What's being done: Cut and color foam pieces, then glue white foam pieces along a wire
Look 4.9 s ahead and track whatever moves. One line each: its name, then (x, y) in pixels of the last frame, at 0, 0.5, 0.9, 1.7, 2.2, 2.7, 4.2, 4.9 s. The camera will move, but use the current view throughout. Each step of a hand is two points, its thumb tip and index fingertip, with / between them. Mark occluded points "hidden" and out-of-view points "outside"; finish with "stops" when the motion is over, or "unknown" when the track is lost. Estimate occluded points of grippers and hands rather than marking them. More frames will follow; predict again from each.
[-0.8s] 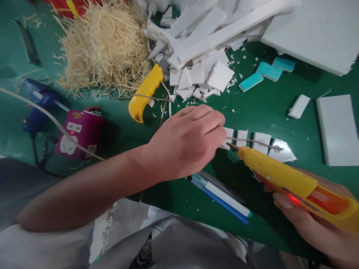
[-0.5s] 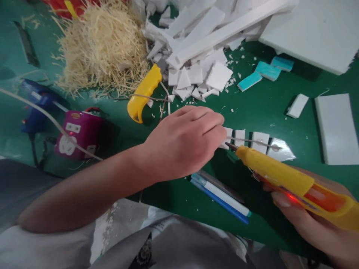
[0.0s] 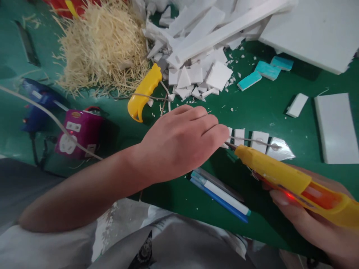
yellow hot glue gun: (292, 185) (291, 183) (292, 185) (281, 177) (272, 172) (265, 174) hidden (265, 172)
small white square foam piece: (227, 137) (224, 136) (225, 140) (215, 135) (215, 135) (215, 135) (216, 136) (213, 134)
left hand: (215, 135)/(216, 135) (200, 136)/(217, 113) (217, 139)/(236, 123) (199, 133)/(218, 108) (199, 138)/(210, 118) (208, 135)/(213, 121) (206, 132)/(207, 130) (199, 127)/(201, 135)
right hand: (269, 187)/(275, 193) (260, 186)/(266, 187) (262, 186)/(268, 190) (253, 178)/(261, 187) (248, 172)/(257, 183) (246, 173)/(248, 178) unknown

